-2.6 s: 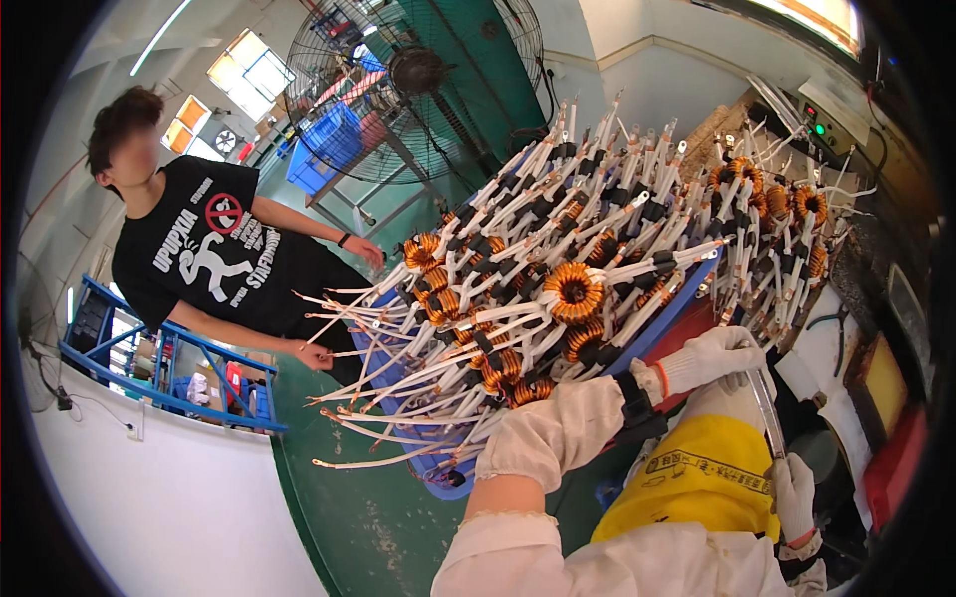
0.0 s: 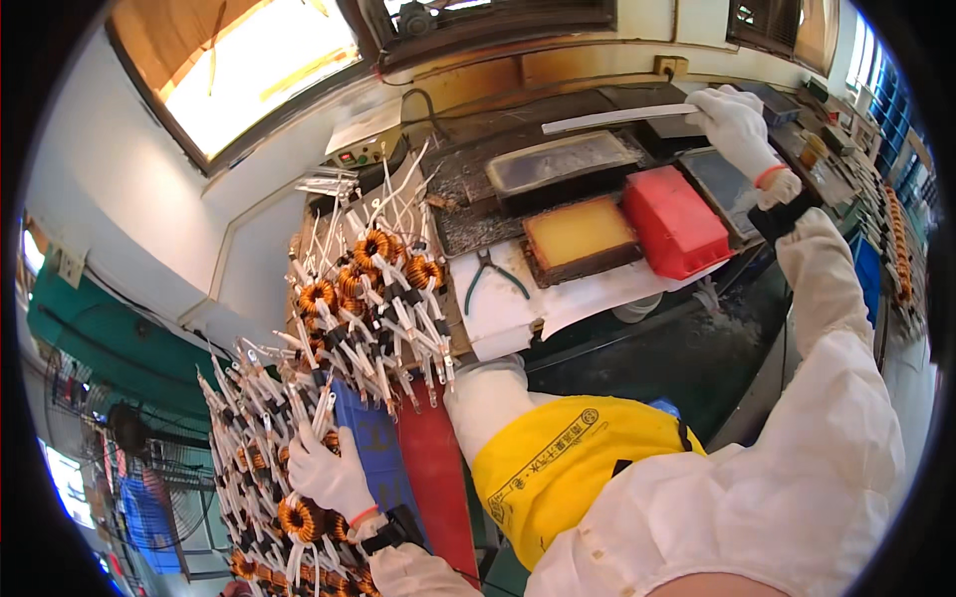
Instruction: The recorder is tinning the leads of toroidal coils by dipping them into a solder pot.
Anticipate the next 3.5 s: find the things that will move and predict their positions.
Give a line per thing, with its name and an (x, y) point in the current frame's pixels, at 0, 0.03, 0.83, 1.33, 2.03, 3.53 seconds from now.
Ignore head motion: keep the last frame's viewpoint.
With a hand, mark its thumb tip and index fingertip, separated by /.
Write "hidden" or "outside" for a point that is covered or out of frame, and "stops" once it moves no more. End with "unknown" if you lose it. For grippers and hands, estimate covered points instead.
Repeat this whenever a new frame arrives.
long silver solder bar: (620, 116) (627, 115) (593, 149) (589, 152) (608, 158) (592, 160)
left hand: (340, 432)/(299, 421) (342, 429)/(301, 418) (324, 439)/(296, 427) (322, 443)/(294, 429) (318, 450)/(293, 442) (322, 440)/(294, 437)
right hand: (690, 114)/(692, 102) (694, 114)/(696, 103) (636, 136)/(637, 131) (626, 141)/(625, 138) (646, 141)/(642, 142) (689, 131)/(690, 129)

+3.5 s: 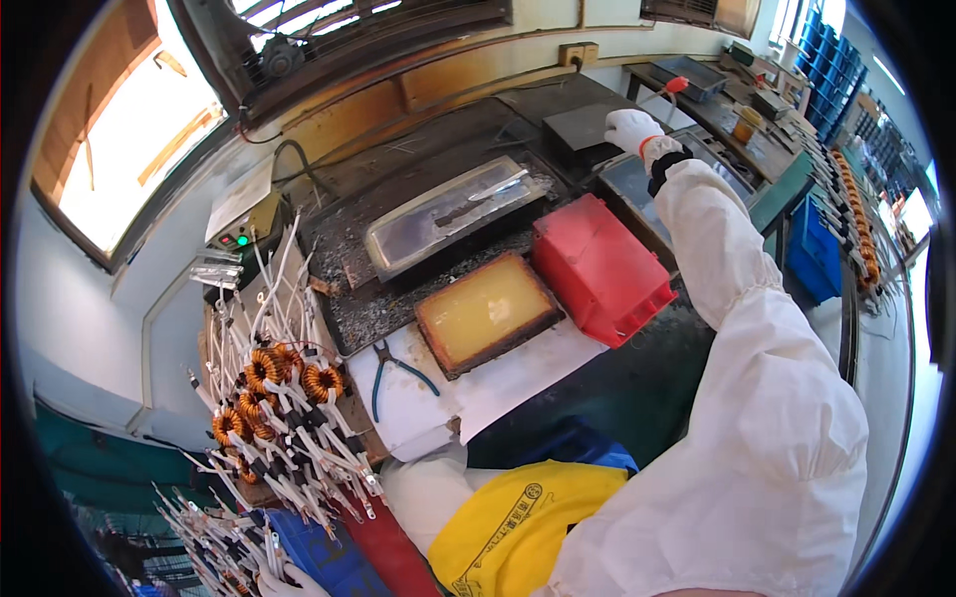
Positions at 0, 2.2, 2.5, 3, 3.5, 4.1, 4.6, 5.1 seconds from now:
left hand: (285, 566)/(262, 569) (286, 564)/(273, 568) (288, 561)/(260, 560) (290, 565)/(263, 564) (293, 554)/(266, 554) (247, 559)/(242, 547) (234, 552)/(235, 530) (169, 503)/(171, 468)
right hand: (608, 135)/(610, 130) (534, 142)/(518, 124) (533, 132)/(526, 125) (563, 156)/(546, 154) (624, 199)/(606, 199) (625, 193)/(608, 192) unknown

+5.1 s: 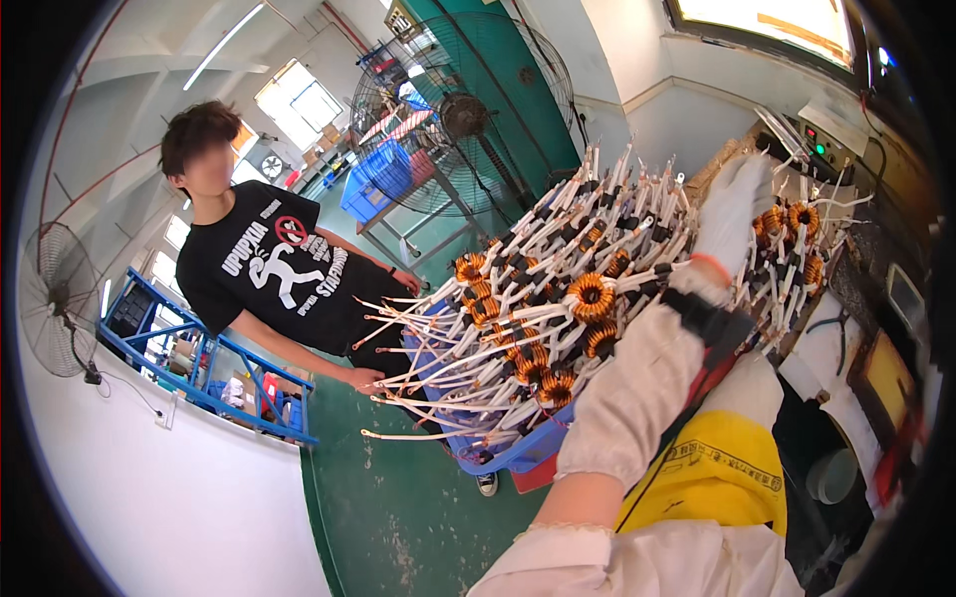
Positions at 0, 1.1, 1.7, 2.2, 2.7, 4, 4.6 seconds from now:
left hand: (762, 162)/(770, 160) (786, 159)/(784, 150) (725, 267)/(718, 247) (694, 277)/(696, 254) (684, 279)/(685, 265) (679, 291)/(682, 254) (676, 291)/(681, 255)

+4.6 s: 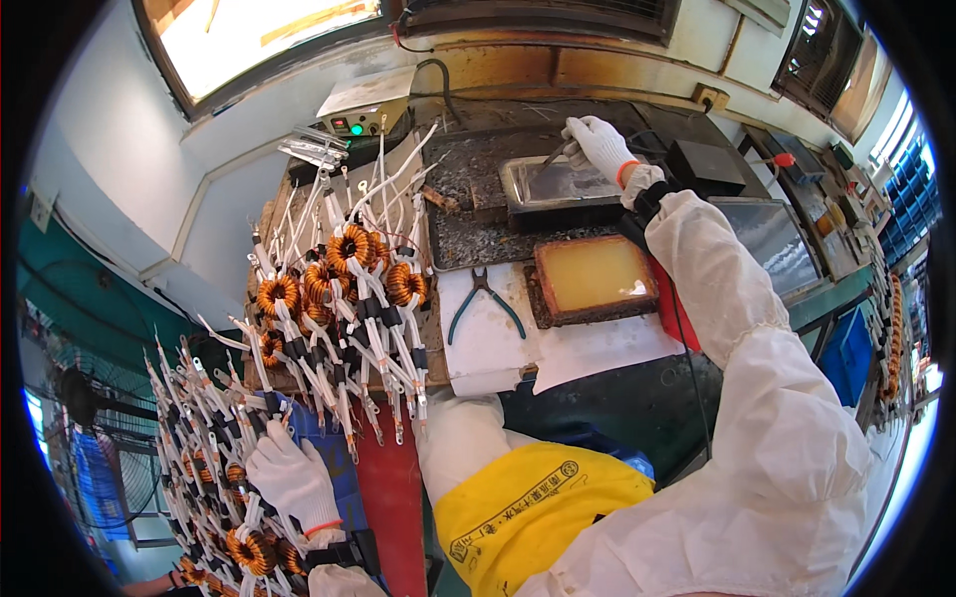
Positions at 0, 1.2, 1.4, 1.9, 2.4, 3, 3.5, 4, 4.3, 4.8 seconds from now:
thin metal skimming scraper: (556, 154) (676, 153) (701, 155) (781, 161) (761, 184) (762, 182) (764, 190) (744, 163) (739, 148) (739, 148)
right hand: (570, 117)/(566, 135) (658, 133)/(655, 147) (671, 132)/(668, 145) (678, 133)/(671, 135) (667, 154)/(657, 159) (681, 150)/(672, 154) (676, 156)/(669, 162) (670, 151)/(663, 153) (683, 138)/(673, 140) (668, 148)/(659, 150)

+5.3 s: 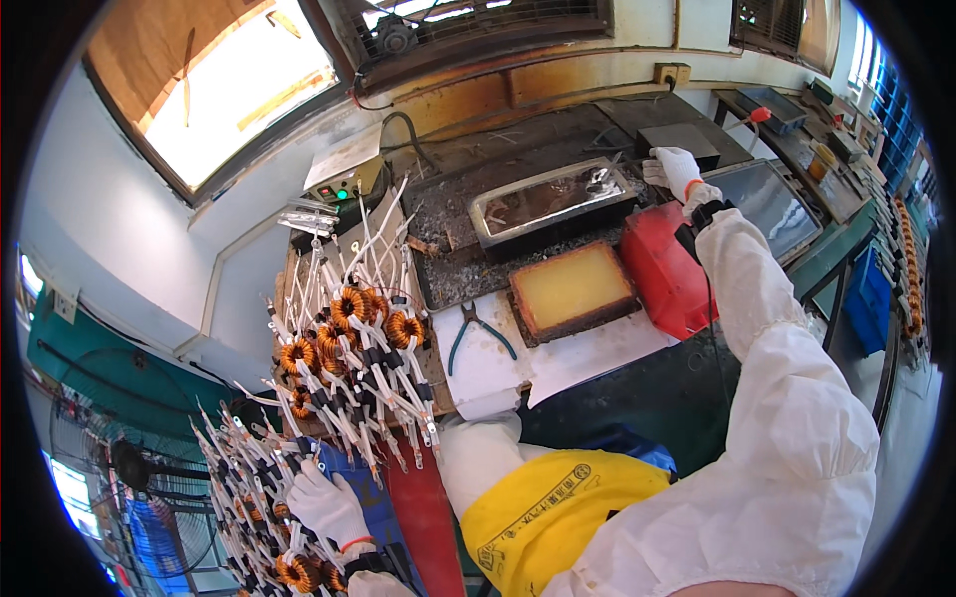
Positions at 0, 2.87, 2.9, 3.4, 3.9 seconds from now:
left hand: (332, 478)/(301, 462) (309, 493)/(272, 494) stops
right hand: (654, 148)/(647, 151) (667, 126)/(659, 122) (664, 124)/(658, 120) (662, 150)/(657, 153) (651, 133)/(644, 133)

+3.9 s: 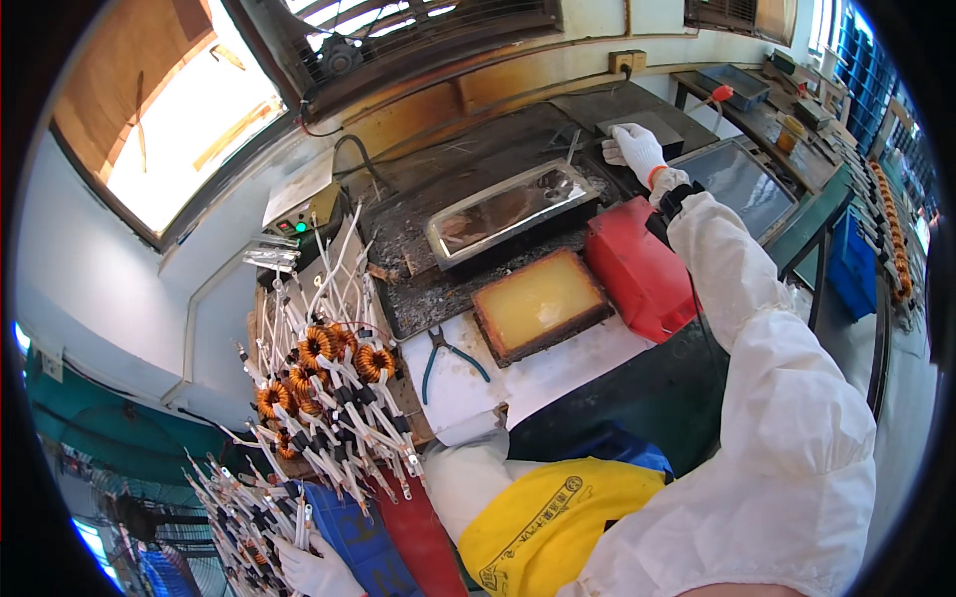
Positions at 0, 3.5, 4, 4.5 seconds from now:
left hand: (310, 532)/(271, 536) outside outside (339, 591)/(304, 595)

